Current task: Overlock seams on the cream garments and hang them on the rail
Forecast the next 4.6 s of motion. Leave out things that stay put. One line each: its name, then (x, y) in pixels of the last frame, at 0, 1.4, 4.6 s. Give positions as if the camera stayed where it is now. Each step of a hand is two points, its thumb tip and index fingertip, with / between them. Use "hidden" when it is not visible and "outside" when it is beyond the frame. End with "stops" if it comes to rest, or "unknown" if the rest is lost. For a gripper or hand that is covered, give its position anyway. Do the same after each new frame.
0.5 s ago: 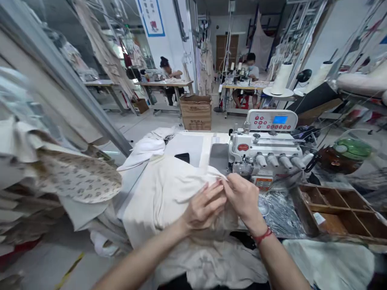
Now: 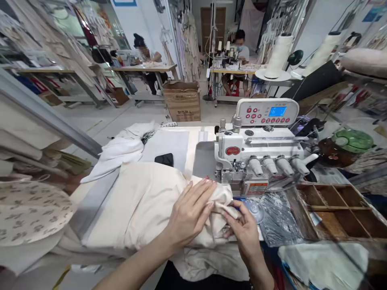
cream garment: (160, 205) (180, 227) (144, 218)
left hand: (208, 202)/(217, 185) (223, 191)/(215, 193) (176, 261)/(179, 271)
right hand: (219, 213)/(223, 204) (214, 224)/(215, 239) (219, 263)/(212, 262)

